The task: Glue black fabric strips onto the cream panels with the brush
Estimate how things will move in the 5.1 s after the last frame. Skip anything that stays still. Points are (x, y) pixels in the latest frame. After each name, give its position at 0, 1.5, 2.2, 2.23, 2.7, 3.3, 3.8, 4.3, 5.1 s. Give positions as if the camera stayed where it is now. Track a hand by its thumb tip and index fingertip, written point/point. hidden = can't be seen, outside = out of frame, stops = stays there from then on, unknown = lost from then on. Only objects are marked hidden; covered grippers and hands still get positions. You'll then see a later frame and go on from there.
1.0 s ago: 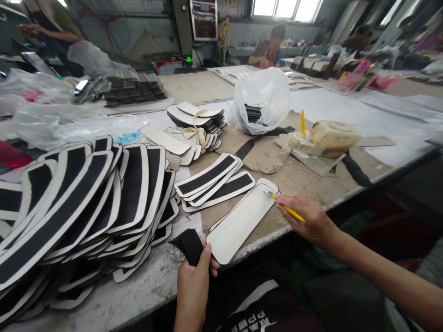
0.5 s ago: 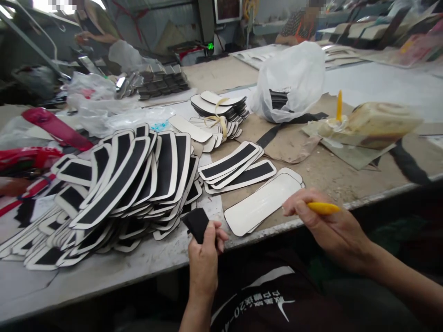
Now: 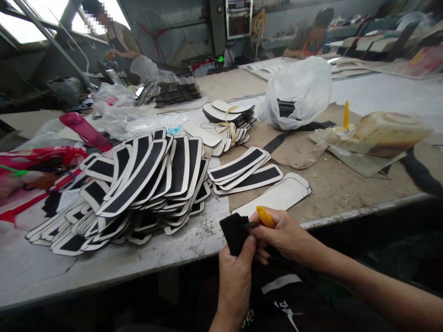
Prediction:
yellow glue brush: (267, 220) (249, 205) (245, 210) (245, 210) (303, 179) (287, 180) (286, 181) (291, 176) (318, 178)
bunch of black fabric strips: (235, 233) (223, 220) (223, 217) (224, 217) (224, 218) (225, 217) (227, 215) (225, 217) (221, 221)
black fabric strip: hidden (269, 215) (267, 217) (268, 217) (268, 204) (262, 207) (263, 208) (267, 205) (272, 203)
left hand: (254, 234)/(260, 241) (238, 221)/(237, 229) (239, 217)/(236, 231) (239, 218)/(236, 232) (241, 218)/(238, 235) (244, 214)/(239, 238) (245, 212)/(241, 237) unknown
right hand: (247, 227)/(254, 230) (247, 214)/(254, 217) (246, 216)/(249, 215) (247, 216)/(249, 215) (295, 185)/(302, 188) (287, 184)/(289, 182) (286, 184)/(288, 184) (291, 181)/(295, 178) (297, 181)/(314, 186)

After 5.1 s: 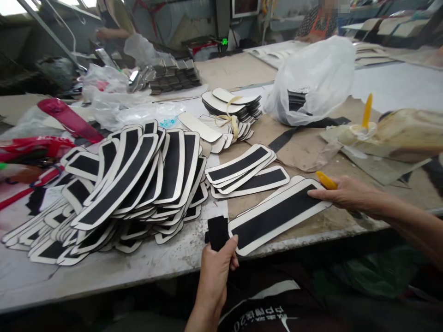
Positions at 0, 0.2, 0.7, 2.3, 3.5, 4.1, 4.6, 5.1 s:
yellow glue brush: (334, 188) (337, 193) (350, 219) (368, 177) (309, 195) (340, 192) (320, 209) (289, 245)
bunch of black fabric strips: (218, 232) (212, 234) (203, 245) (198, 233) (230, 221) stops
cream panel: (278, 216) (279, 219) (282, 237) (149, 175) stops
cream panel: (280, 191) (280, 191) (280, 191) (280, 191) (272, 202) (276, 205) (274, 206) (277, 207)
black fabric strip: (278, 216) (279, 219) (282, 236) (149, 175) stops
left hand: (237, 234)/(233, 250) (232, 236)/(229, 245) (227, 245)/(225, 251) (224, 233)/(219, 243) (247, 226)/(247, 242) stops
right hand: (307, 188)/(327, 196) (309, 194)/(333, 203) (325, 209)/(344, 226) (347, 160)/(336, 175) (299, 192)/(299, 196) (324, 190)/(320, 186) (306, 207)/(302, 203) (277, 249)/(270, 245)

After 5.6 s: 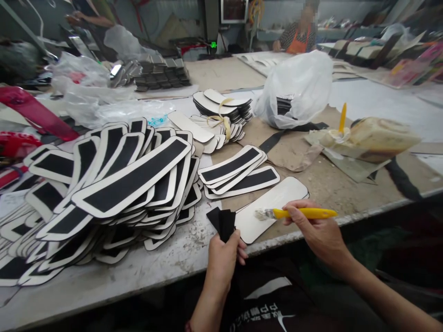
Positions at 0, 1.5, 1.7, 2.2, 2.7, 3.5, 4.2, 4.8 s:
yellow glue brush: (298, 213) (332, 198) (289, 201) (247, 203) (244, 207) (242, 208) (301, 184) (294, 180)
bunch of black fabric strips: (224, 223) (218, 257) (211, 230) (219, 216) (221, 216) (224, 215) stops
black fabric strip: hidden (320, 226) (294, 224) (270, 217) (273, 219) (271, 219) (270, 208) (262, 210)
left hand: (240, 229)/(243, 246) (237, 253)/(239, 259) (234, 231)/(228, 232) (238, 219)/(236, 235) (240, 219)/(238, 236) (244, 219)/(241, 235) stops
right hand: (287, 207)/(286, 210) (306, 192)/(307, 198) (277, 213)/(289, 219) (243, 211)/(247, 214) (244, 211)/(246, 213) (246, 215)/(246, 212) (296, 192)/(299, 194) (291, 186)/(294, 185)

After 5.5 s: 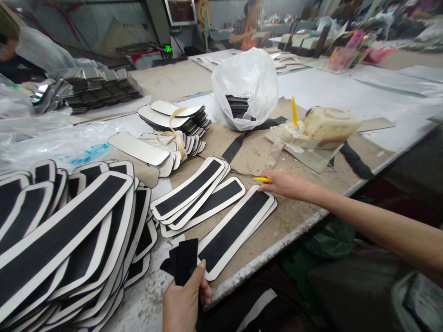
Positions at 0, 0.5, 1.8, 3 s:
yellow glue brush: (264, 180) (276, 180) (290, 224) (280, 222)
bunch of black fabric strips: (183, 260) (183, 263) (142, 308) (135, 310)
cream panel: (232, 231) (237, 228) (218, 272) (209, 269)
black fabric strip: (232, 231) (237, 227) (221, 261) (216, 258)
left hand: (206, 254)/(206, 283) (204, 261)/(203, 281) (175, 296)/(172, 289) (162, 294)/(163, 286)
right hand: (259, 188)/(264, 184) (261, 187)/(268, 186) (264, 220)/(279, 228) (256, 216)/(269, 228)

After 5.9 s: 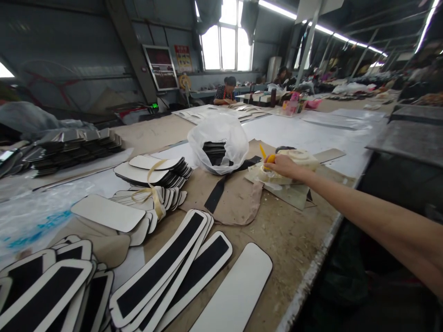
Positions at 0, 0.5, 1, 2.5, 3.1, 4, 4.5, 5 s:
yellow glue brush: (271, 159) (289, 158) (269, 275) outside (264, 311) (309, 331) outside outside
cream panel: (235, 295) (235, 295) outside outside outside outside stops
right hand: (264, 164)/(265, 165) (284, 157)/(284, 158) (266, 272)/(261, 267) outside (258, 317)/(253, 306) outside/(274, 325) unknown

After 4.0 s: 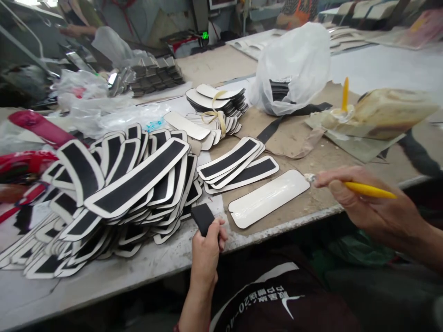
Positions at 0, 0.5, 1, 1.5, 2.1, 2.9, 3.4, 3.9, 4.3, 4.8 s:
yellow glue brush: (353, 186) (263, 226) (259, 207) (256, 194) (243, 201) (258, 197) (296, 177) (291, 177) stops
bunch of black fabric strips: (203, 219) (226, 238) (240, 248) (212, 216) (217, 211) (219, 207) stops
cream panel: (269, 198) (269, 198) (269, 198) (269, 198) (269, 198) (263, 190) (265, 188) stops
black fabric strip: hidden (235, 229) (255, 218) (271, 209) (262, 211) (266, 207) (264, 202) (261, 204) stops
left hand: (221, 217)/(225, 223) (248, 238)/(255, 244) (260, 257)/(261, 259) (230, 216)/(230, 221) (232, 214)/(233, 227) (236, 210)/(233, 228) (237, 207)/(234, 228) stops
right hand: (328, 189)/(318, 186) (240, 233)/(252, 236) unknown

